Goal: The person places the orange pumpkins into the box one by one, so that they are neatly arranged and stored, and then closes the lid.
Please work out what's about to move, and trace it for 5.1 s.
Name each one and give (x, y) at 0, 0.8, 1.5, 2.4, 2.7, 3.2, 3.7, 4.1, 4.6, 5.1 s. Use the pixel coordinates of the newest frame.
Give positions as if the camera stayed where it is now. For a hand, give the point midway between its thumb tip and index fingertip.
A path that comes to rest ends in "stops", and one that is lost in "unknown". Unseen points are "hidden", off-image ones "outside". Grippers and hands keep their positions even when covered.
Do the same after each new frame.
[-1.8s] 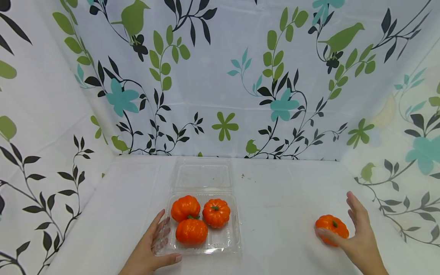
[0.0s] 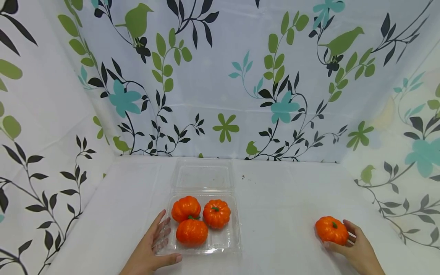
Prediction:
small orange pumpkin: (331, 231) (314, 231) (274, 233) (238, 230) (233, 230) (227, 230) (223, 233) (221, 234) (219, 235) (217, 235)
right hand: (329, 229) (311, 228) (275, 228) (241, 224) (236, 222) (230, 223) (225, 225) (223, 227) (221, 228) (218, 229)

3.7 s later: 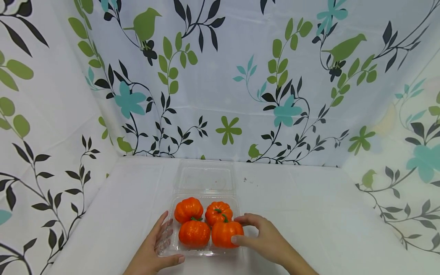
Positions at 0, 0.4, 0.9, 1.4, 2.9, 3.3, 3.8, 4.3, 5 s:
right hand: (228, 227) (226, 229) (224, 229) (221, 231) (237, 207) (248, 190) (254, 168) (252, 163) (247, 172)

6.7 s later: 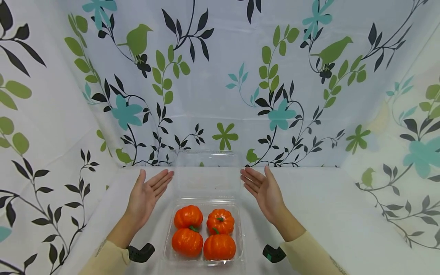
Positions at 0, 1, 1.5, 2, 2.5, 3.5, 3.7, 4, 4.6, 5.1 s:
clear plastic clamshell box: (206, 220) (202, 227) (203, 229) stops
left hand: (153, 170) (150, 210) (161, 228) (161, 233) (159, 237) (161, 245) stops
right hand: (251, 167) (250, 216) (243, 234) (242, 234) (239, 240) (240, 261) (240, 260) (240, 259) stops

